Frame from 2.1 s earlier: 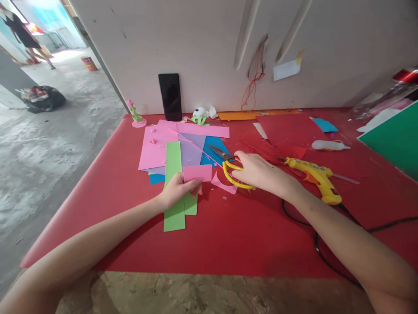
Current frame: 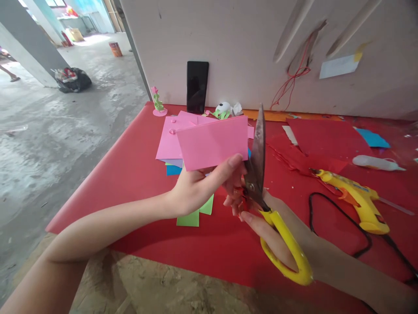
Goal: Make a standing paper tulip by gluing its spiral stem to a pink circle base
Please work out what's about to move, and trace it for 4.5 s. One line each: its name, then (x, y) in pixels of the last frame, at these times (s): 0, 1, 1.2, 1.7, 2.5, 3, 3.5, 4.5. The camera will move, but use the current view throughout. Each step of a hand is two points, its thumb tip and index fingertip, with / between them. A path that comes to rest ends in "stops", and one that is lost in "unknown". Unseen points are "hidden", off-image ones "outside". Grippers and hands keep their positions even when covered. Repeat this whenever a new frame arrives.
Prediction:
scissors with yellow and red handles: (263, 201) (260, 200) (260, 200) (261, 201) (262, 198) (265, 198) (268, 193) (273, 191)
folded pink paper piece: (214, 143) (216, 146) (214, 144) (215, 144) (212, 146) (212, 141) (210, 128) (223, 140)
left hand: (250, 152)/(244, 179) (241, 155)/(237, 184) (244, 153)/(238, 182) (240, 156)/(239, 184) (243, 152)/(239, 180) (239, 152)/(236, 177) (233, 141)/(224, 176) (253, 156)/(214, 193)
right hand: (237, 202)/(228, 196) (240, 204)/(227, 191) (239, 204)/(226, 190) (241, 201)/(229, 194) (240, 197)/(236, 196) (245, 193)/(243, 196) (245, 192)/(244, 196) (251, 188)/(243, 193)

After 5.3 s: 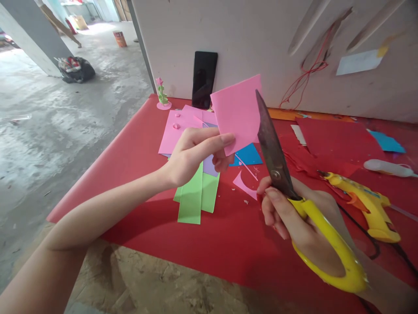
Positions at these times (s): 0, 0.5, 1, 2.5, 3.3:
scissors with yellow and red handles: (286, 188) (287, 188) (287, 188) (284, 187) (272, 192)
folded pink paper piece: (236, 115) (240, 117) (251, 135) (240, 136) (236, 139)
left hand: (237, 132)/(221, 168) (244, 137)/(221, 168) (245, 152)/(220, 178) (226, 142)/(194, 156) (224, 142)/(192, 147)

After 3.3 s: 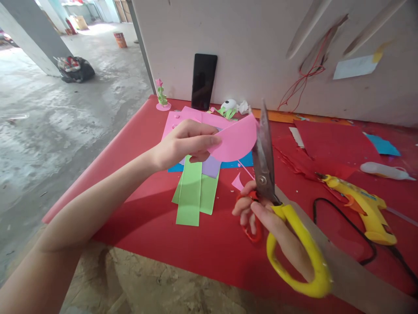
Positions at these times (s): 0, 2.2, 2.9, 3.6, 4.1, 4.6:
scissors with yellow and red handles: (270, 194) (279, 192) (306, 179) (319, 173) hidden hidden
folded pink paper piece: (235, 141) (242, 161) (264, 166) (258, 150) (248, 143) (248, 144)
left hand: (223, 144)/(190, 149) (234, 161)/(198, 166) (252, 171)/(224, 188) (242, 152)/(244, 162) (259, 149)/(239, 151) (264, 154)/(238, 155)
right hand: (247, 194)/(242, 198) (261, 188)/(247, 199) (264, 181)/(295, 230) (288, 165)/(273, 170) unknown

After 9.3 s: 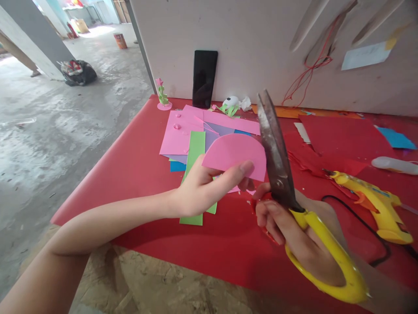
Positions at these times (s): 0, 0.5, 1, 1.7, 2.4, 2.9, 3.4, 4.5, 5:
scissors with yellow and red handles: (287, 197) (279, 202) (279, 202) (280, 201) (288, 196) (283, 197) (278, 198) hidden hidden
folded pink paper piece: (235, 155) (229, 146) (232, 151) (235, 152) (232, 152) (232, 151) (233, 153) (227, 143) (232, 151)
left hand: (265, 159)/(242, 190) (247, 148)/(239, 172) (251, 155)/(245, 179) (260, 155)/(249, 181) (257, 156)/(238, 183) (255, 154)/(239, 178) (261, 156)/(239, 181) (241, 150)/(225, 172) (252, 159)/(232, 178)
right hand: (260, 194)/(251, 201) (254, 204)/(243, 205) unknown

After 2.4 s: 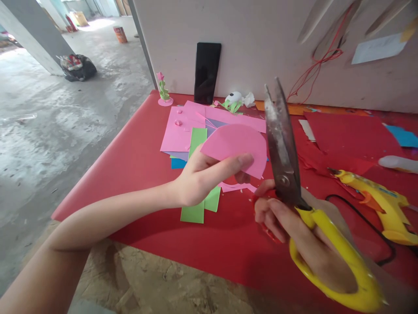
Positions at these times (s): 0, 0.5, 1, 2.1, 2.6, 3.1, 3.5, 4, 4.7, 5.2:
scissors with yellow and red handles: (294, 195) (288, 196) (283, 197) hidden hidden hidden (279, 196) (316, 171) (318, 173) (285, 188)
folded pink paper piece: (236, 148) (237, 148) (237, 150) (231, 139) (236, 148) (236, 147) (231, 137) (253, 183) (255, 191) (245, 137)
left hand: (264, 153)/(242, 181) (261, 151)/(243, 177) (268, 153)/(243, 180) (246, 147)/(228, 169) (257, 156)/(235, 176) (253, 153)/(235, 176) (254, 140)/(234, 170) (253, 170)/(253, 173) (275, 191)/(246, 205) (269, 142)/(241, 165)

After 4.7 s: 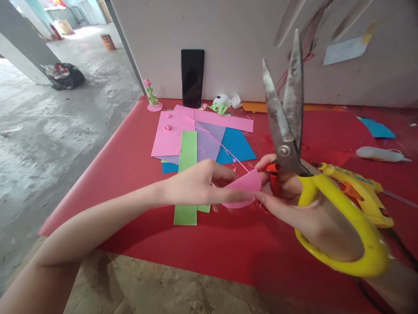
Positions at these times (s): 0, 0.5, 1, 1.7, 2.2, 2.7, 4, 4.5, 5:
scissors with yellow and red handles: (293, 167) (268, 184) (269, 188) (268, 187) (266, 185) hidden (261, 186) (263, 187) (265, 188)
folded pink paper piece: (240, 189) (224, 139) (227, 152) (224, 150) (224, 150) (222, 145) stops
left hand: (257, 188)/(233, 203) (244, 142)/(223, 165) (263, 165)/(226, 183) (254, 155)/(223, 180) (254, 158)/(220, 181) (257, 158)/(222, 174) (255, 164)/(217, 177) (253, 156)/(216, 175) (248, 154)/(218, 175)
right hand: (254, 187)/(257, 169) (245, 185)/(242, 184) (247, 188)/(241, 188) (247, 186)/(244, 186) (242, 186)/(247, 187) unknown

